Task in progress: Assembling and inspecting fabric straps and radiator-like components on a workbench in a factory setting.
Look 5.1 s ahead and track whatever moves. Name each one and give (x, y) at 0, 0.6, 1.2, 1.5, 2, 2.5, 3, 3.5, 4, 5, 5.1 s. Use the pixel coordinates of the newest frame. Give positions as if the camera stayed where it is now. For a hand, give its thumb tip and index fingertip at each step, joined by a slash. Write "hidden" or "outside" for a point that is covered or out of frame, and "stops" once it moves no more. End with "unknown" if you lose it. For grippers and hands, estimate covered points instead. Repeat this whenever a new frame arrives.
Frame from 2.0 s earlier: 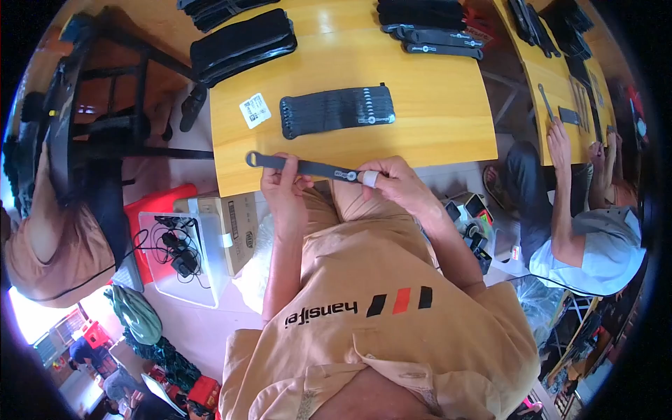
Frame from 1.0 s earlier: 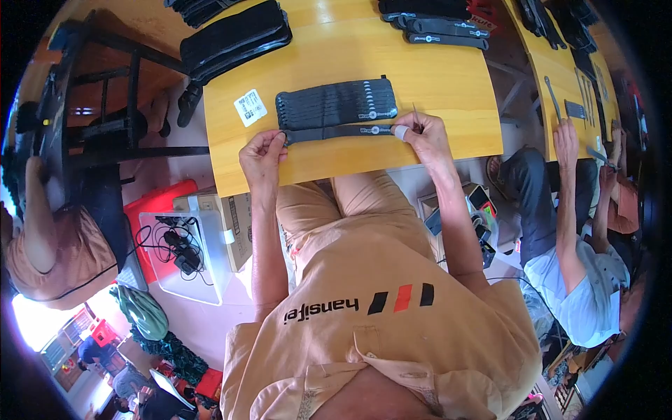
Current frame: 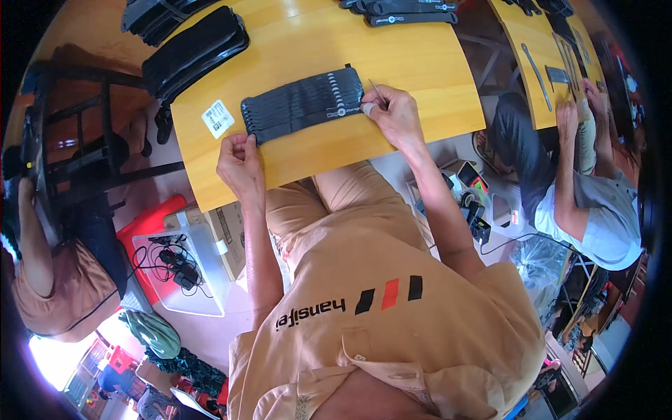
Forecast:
yellow-handled awl: (379, 97) (378, 95) (374, 94) (373, 94) (374, 95) (400, 87) (354, 66) (393, 69) (439, 103) (449, 105) (449, 106)
left hand: (251, 137)/(249, 141) (250, 136)/(248, 140) (251, 136)/(246, 139) (251, 136)/(247, 138) (250, 135)/(246, 138) (235, 136)/(239, 134) (298, 104)/(278, 75) (291, 106)/(266, 79) (256, 158)/(248, 155) (251, 94)/(243, 108) (250, 93)/(244, 106)
right hand: (368, 105)/(368, 103) (367, 103)/(368, 101) (366, 102)/(367, 100) (370, 103)/(367, 99) (367, 102)/(368, 101) (384, 93)/(381, 91) (306, 68)/(308, 60) (346, 54)/(352, 48) (397, 66)/(402, 62) (399, 73)/(402, 68) (399, 72)/(402, 66)

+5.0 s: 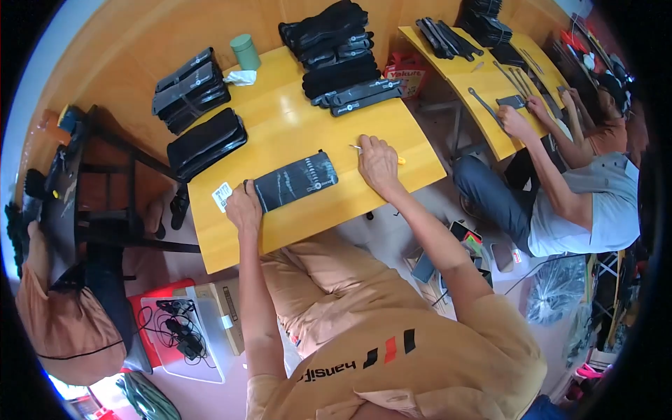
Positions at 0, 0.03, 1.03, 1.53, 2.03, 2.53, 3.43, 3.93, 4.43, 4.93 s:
sheet of overlapping dark gray straps: (293, 181) (293, 181) (293, 179) (212, 188) (241, 183) (256, 187) (260, 191) (277, 199) (238, 196) (224, 191)
yellow-handled awl: (384, 155) (385, 155) (385, 156) (375, 146) (368, 115) stops
left hand: (251, 179)/(246, 192) (250, 179)/(246, 191) (276, 167)/(271, 183) (168, 217)/(180, 225) (194, 212)/(209, 215) (211, 203)/(227, 199) (216, 203)/(229, 201) (223, 213)/(233, 206) (224, 197)/(225, 192) (187, 197)/(193, 192)
right hand: (365, 151)/(366, 147) (365, 151)/(365, 145) (367, 152)/(368, 145) (364, 150)/(360, 136) (311, 137)/(307, 132) (292, 125)/(283, 148) (302, 138)/(295, 155) (295, 139)/(292, 158) (282, 138)/(271, 158) (264, 172)/(258, 169)

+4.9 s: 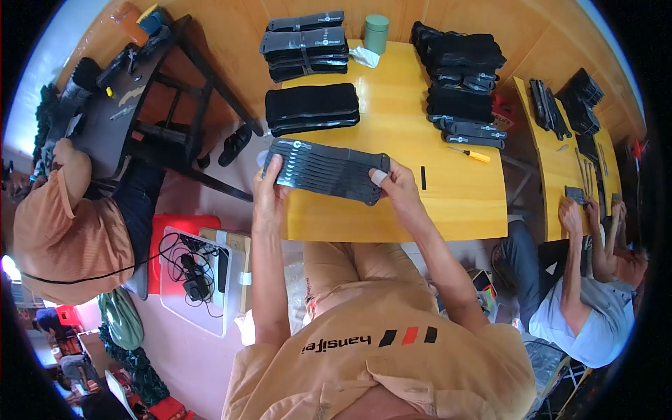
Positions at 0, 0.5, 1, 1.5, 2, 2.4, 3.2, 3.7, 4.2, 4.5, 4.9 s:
sheet of overlapping dark gray straps: (328, 170) (337, 170) (346, 172) (341, 174) (327, 167) (342, 178) (367, 196) (375, 204) (379, 210) (382, 212) (373, 221)
left hand: (282, 158)/(289, 154) (301, 166)/(304, 169) (306, 169)/(309, 173) (283, 167)/(298, 162) (306, 176)/(322, 157) (319, 166)/(327, 162) (318, 180)/(328, 178) (322, 191)/(328, 188) (335, 192)/(340, 198) (335, 193)/(340, 202) (324, 195)/(330, 204)
right hand: (374, 169)/(367, 163) (387, 139)/(373, 153) (401, 132)/(388, 146) (398, 135)/(381, 149) (388, 138)/(380, 162) (404, 170)/(393, 184) (404, 207)/(402, 208) (422, 212)/(418, 210) (422, 204)/(411, 213) (437, 194)/(421, 215) (437, 209)/(417, 224)

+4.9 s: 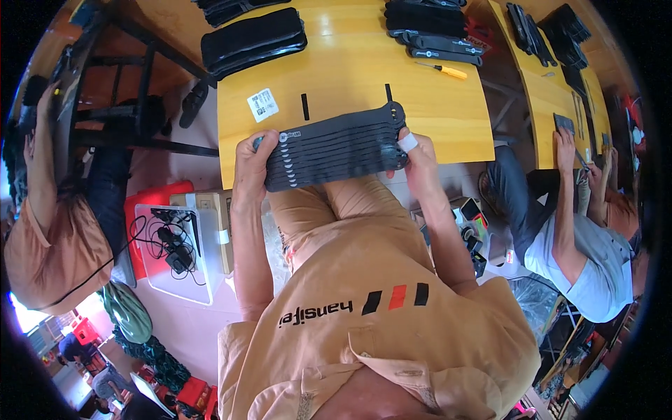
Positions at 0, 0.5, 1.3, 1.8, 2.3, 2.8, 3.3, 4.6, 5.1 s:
sheet of overlapping dark gray straps: (334, 149) (338, 144) (286, 103) (257, 30) (258, 42) (258, 42) (260, 37) (252, 32) (252, 32)
left hand: (274, 129)/(283, 138) (283, 131)/(285, 152) (233, 97)/(244, 102) (213, 26)/(210, 34) (219, 37)/(215, 41) (219, 39)/(212, 42) (211, 35)/(208, 39) outside/(560, 401) unknown
right hand: (409, 128)/(388, 148) (401, 103)/(386, 115) (353, 59)/(347, 63) outside/(311, 5) (305, 12)/(308, 12) (308, 16)/(308, 17) (317, 16)/(307, 18) (459, 81)/(459, 69) (452, 87)/(453, 76)

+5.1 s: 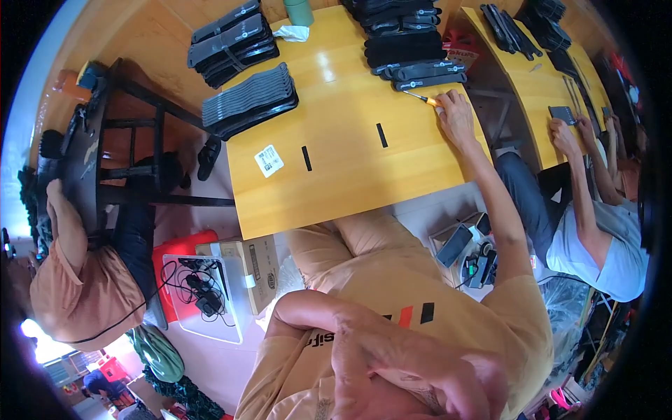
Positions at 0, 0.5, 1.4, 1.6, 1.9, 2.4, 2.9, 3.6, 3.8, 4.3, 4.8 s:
yellow-handled awl: (427, 100) (452, 110) (450, 157) (457, 174) (457, 178) (458, 176) (461, 115) (413, 55) (420, 61) (436, 75) (430, 71)
bunch of gray straps with logos: (428, 76) (428, 76) (448, 125) (451, 142) (454, 146) (460, 143) (454, 135) stops
slim bundle of gray straps: hidden hidden (422, 40) (422, 40) (422, 38) (421, 41) (410, 46) (414, 58) (417, 62) (430, 61) (425, 61)
slim bundle of dark straps: hidden hidden hidden (438, 62) (438, 62) (438, 62) (438, 62) (438, 62) (438, 62) (438, 62) (445, 78)
left hand: (332, 376)/outside (376, 205)/(371, 196) (372, 173)/(370, 169) (391, 112)/(382, 95) (403, 64)/(388, 41) (407, 60)/(398, 53) (386, 37)/(384, 8) (374, 9)/outside (372, 8)/outside (370, 12)/outside (411, 84)/(406, 59)
right hand: (439, 108)/(437, 97) (450, 113)/(452, 99) (455, 144)/(453, 121) (458, 162)/(457, 136) (450, 165)/(457, 141) (451, 163)/(454, 142) (454, 113)/(448, 88) (404, 56)/(411, 56) (414, 58)/(415, 61) (420, 70)/(419, 70) (420, 60)/(423, 46)

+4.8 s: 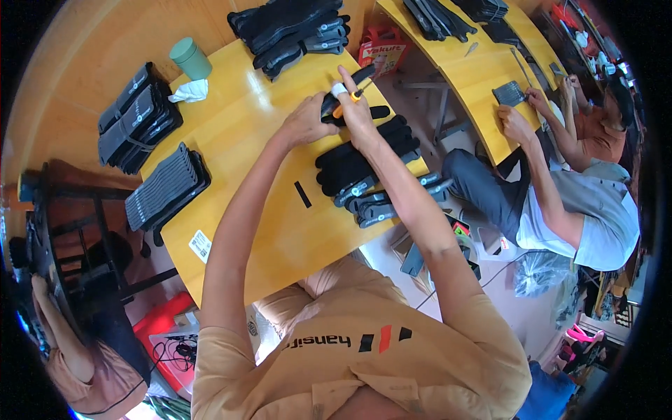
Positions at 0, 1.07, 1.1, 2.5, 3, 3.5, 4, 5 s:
yellow-handled awl: (352, 100) (453, 172) (451, 171) (373, 199) (376, 199) (412, 186) (448, 172) (450, 194)
bunch of gray straps with logos: (393, 205) (410, 207) (409, 207) (441, 222) (441, 222) (441, 222) (441, 222) (438, 207)
pile of black straps: (363, 160) (382, 153) (379, 154) (360, 151) (361, 155) (361, 151) (358, 148) (362, 153)
slim bundle of gray straps: (344, 90) (336, 103) stops
slim bundle of dark straps: (368, 114) (355, 120) stops
left hand: (333, 119)/(324, 90) (365, 171)/(354, 144) (362, 169)/(351, 145) (347, 151)/(348, 148) (350, 149)/(349, 148) (350, 161)/(350, 142) (349, 159)/(350, 141) (400, 199)/(395, 174)
right hand: (338, 89)/(341, 69) (438, 166)/(431, 160) (437, 165)/(430, 160) (383, 189)/(373, 161) (378, 189)/(378, 167) (402, 173)/(404, 161) (423, 167)/(416, 159) (436, 188)/(443, 181)

